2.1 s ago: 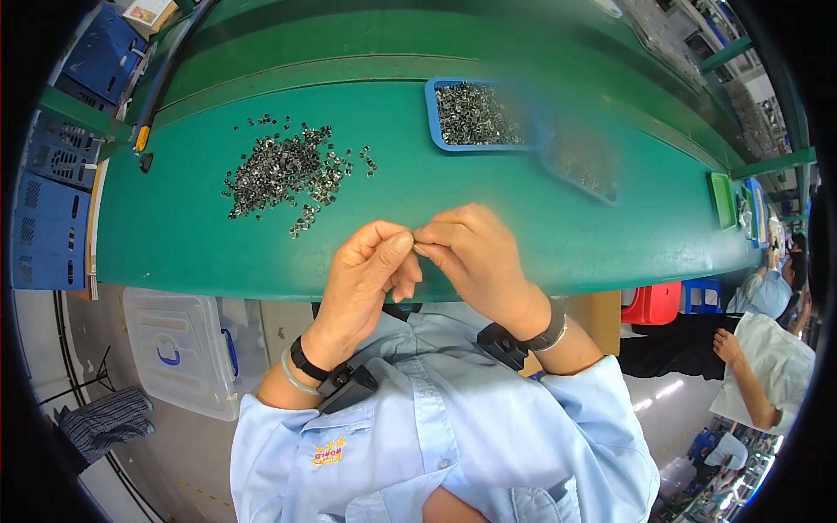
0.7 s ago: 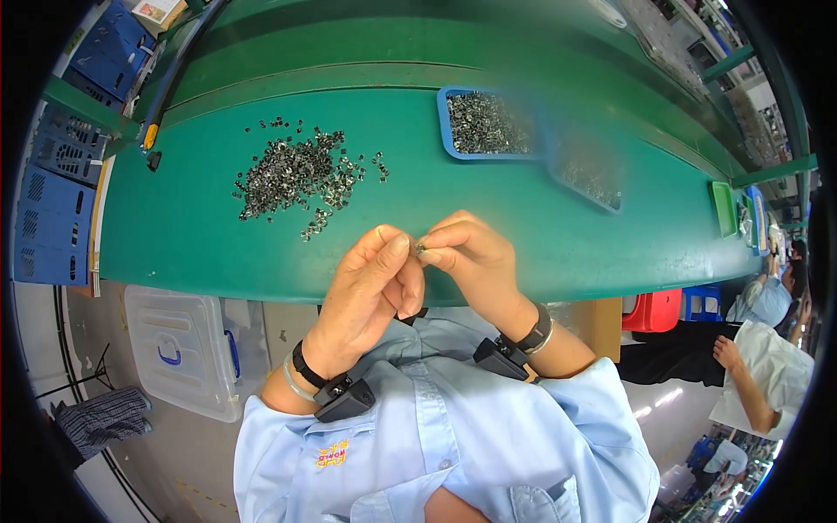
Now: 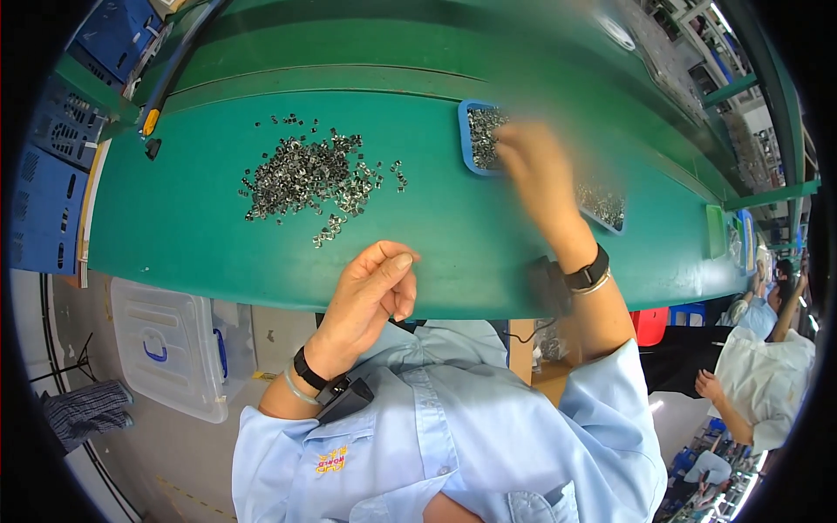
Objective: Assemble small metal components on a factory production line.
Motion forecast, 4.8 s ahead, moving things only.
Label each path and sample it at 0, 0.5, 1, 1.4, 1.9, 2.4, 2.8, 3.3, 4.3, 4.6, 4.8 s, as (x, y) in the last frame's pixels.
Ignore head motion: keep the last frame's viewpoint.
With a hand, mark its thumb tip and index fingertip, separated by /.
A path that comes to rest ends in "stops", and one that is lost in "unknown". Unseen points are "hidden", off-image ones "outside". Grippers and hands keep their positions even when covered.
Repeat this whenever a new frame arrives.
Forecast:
small black metal component: hidden hidden hidden hidden hidden hidden hidden hidden (408, 185) (405, 192) (418, 237)
left hand: (403, 256)/(414, 260) (390, 248)/(404, 252) (424, 242)/(439, 253) (434, 249)/(446, 263) (431, 257)/(437, 270) (426, 251)/(434, 265) (418, 258)/(425, 271) (418, 249)/(427, 261) (397, 251)/(406, 254) (393, 244)/(405, 251) (404, 235)/(417, 243)
right hand: (499, 148)/(497, 135) (416, 174)/(415, 162) (444, 265)/(448, 250) unknown

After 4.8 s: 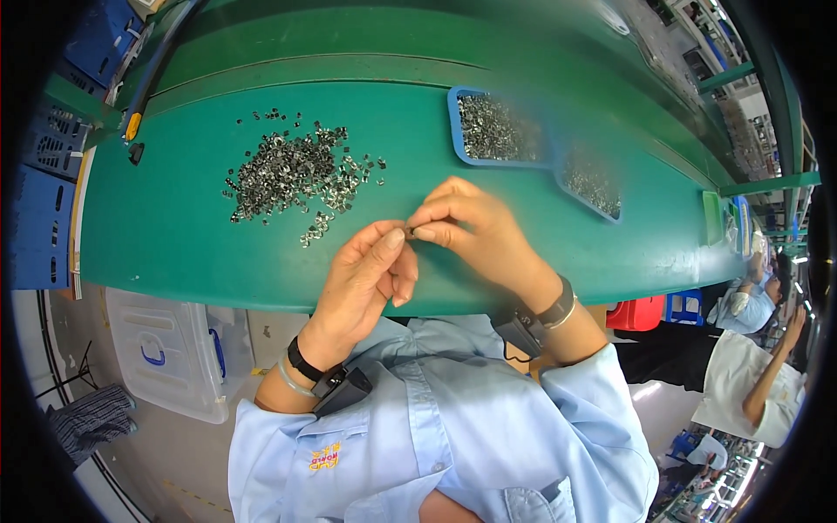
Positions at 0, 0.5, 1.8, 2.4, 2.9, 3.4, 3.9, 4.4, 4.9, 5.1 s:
small black metal component: (409, 233) (433, 248) (433, 263) (429, 262) (442, 244) hidden hidden hidden hidden hidden
small black metal component: hidden hidden hidden hidden hidden hidden hidden (391, 236) (428, 244) (434, 241)
left hand: (395, 231)/(409, 239) (419, 244)/(436, 253) (412, 251)/(423, 262) (412, 253)/(420, 265) (405, 246)/(425, 257) (392, 256)/(408, 266) (365, 239)/(382, 245) (378, 232)/(397, 239) (415, 236)/(424, 240) unknown
right hand: (419, 235)/(414, 221) (440, 255)/(444, 242) (436, 270)/(445, 258) (430, 270)/(437, 261) (450, 246)/(454, 236) (417, 175)/(419, 163) (384, 185)/(389, 174) (406, 236)/(405, 222) (436, 244)/(436, 230) (440, 246)/(440, 229)

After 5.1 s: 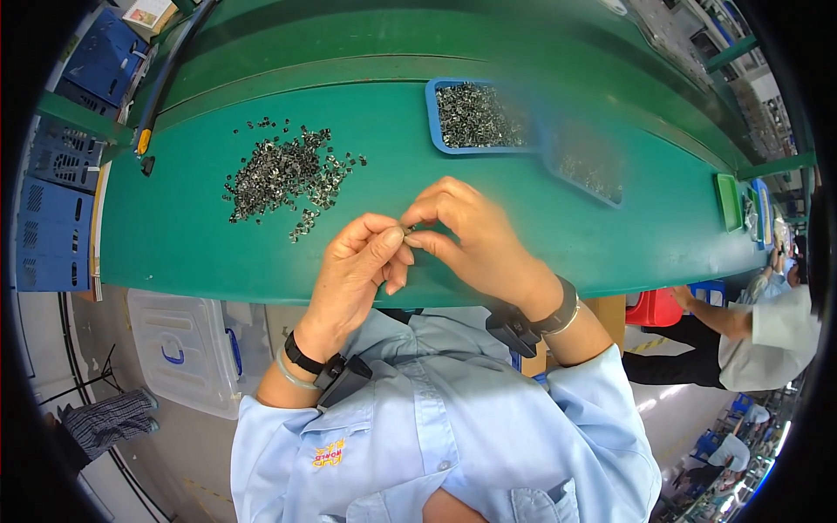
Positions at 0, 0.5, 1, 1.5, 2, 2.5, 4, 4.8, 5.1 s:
small black metal component: (407, 231) (396, 236) (386, 238) (389, 236) (392, 245) (399, 248) (398, 252) (403, 257) (404, 263)
right hand: (414, 236)/(411, 218) (408, 246)/(386, 202) (394, 248)/(395, 226) (401, 244)/(403, 234) (401, 254)/(401, 246) (405, 257)/(406, 245) (401, 262)/(406, 252) (407, 263)/(410, 255) (411, 269)/(411, 262)

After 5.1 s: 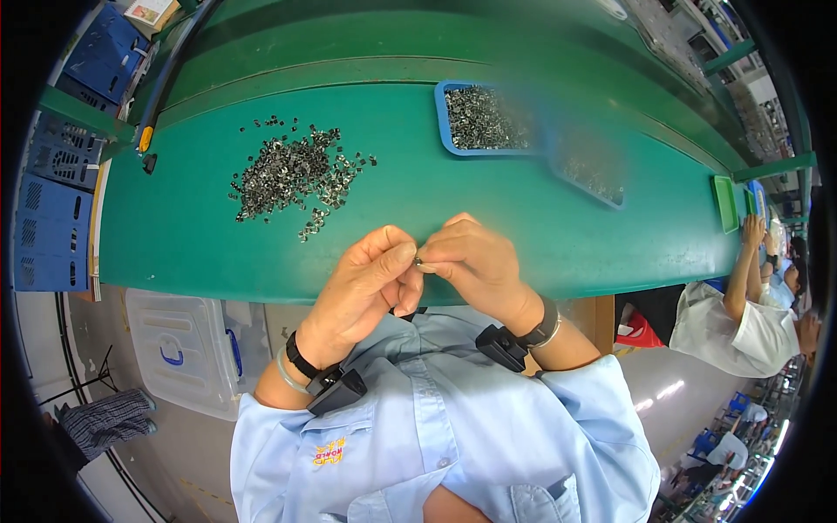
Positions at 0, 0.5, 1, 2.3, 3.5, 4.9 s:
small black metal component: hidden hidden hidden (415, 234) (419, 245) (418, 252)
left hand: (402, 243)/(408, 259) (409, 241)/(413, 254) (376, 235)/(388, 240) (397, 227)/(419, 234) (406, 237)/(412, 243) (401, 242)/(406, 255)
right hand: (424, 267)/(425, 260) (423, 260)/(426, 253) (492, 126)/(494, 121) (426, 248)/(415, 206) (425, 254)/(427, 241) (422, 261)/(425, 251)

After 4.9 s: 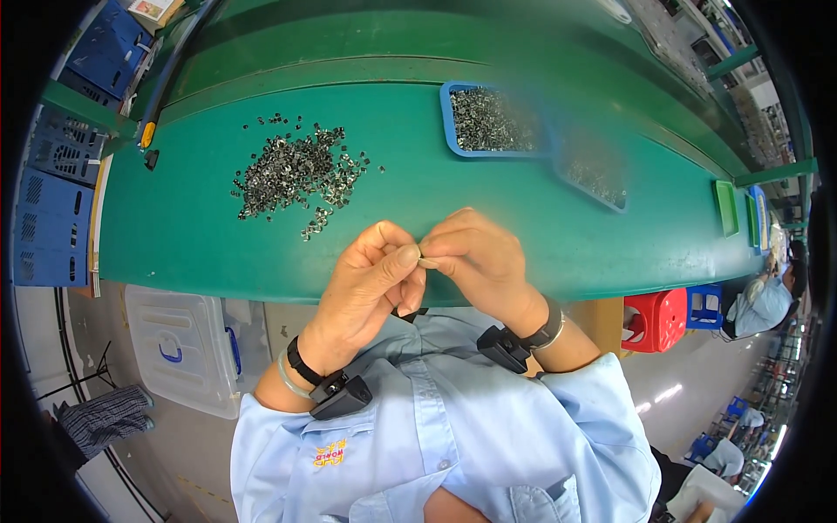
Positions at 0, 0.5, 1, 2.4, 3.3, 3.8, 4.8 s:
small black metal component: (421, 254) (426, 251) (442, 213) hidden hidden hidden hidden
small black metal component: hidden hidden hidden hidden (382, 235) (395, 260) (437, 246)
small black metal component: hidden hidden hidden hidden (371, 229) (391, 236) (399, 245)
left hand: (404, 243)/(408, 256) (408, 233)/(411, 258) (397, 226)/(408, 246) (375, 219)/(388, 219) (352, 211)/(395, 195) (356, 218)/(414, 205) (420, 245)/(427, 237)
right hand: (424, 262)/(428, 253) (427, 258)/(433, 249) (451, 217)/(451, 209) (423, 95)/(419, 85) (437, 215)/(408, 189) (417, 255)/(414, 240) (441, 256)/(446, 241)

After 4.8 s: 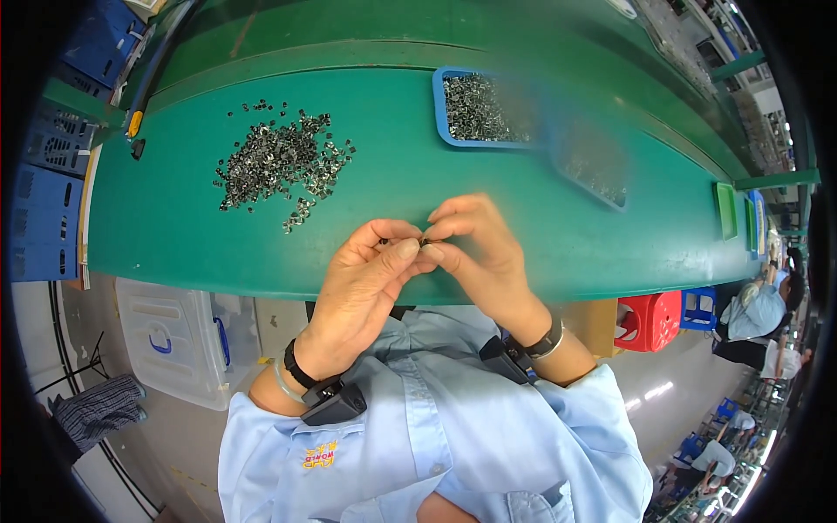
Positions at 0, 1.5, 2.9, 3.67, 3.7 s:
small black metal component: (383, 241) hidden hidden (405, 234) (405, 234)
right hand: (428, 252)/(433, 237) (425, 256)/(428, 243) (408, 253)/(407, 235) (412, 245)/(410, 224) (412, 245)/(410, 224)

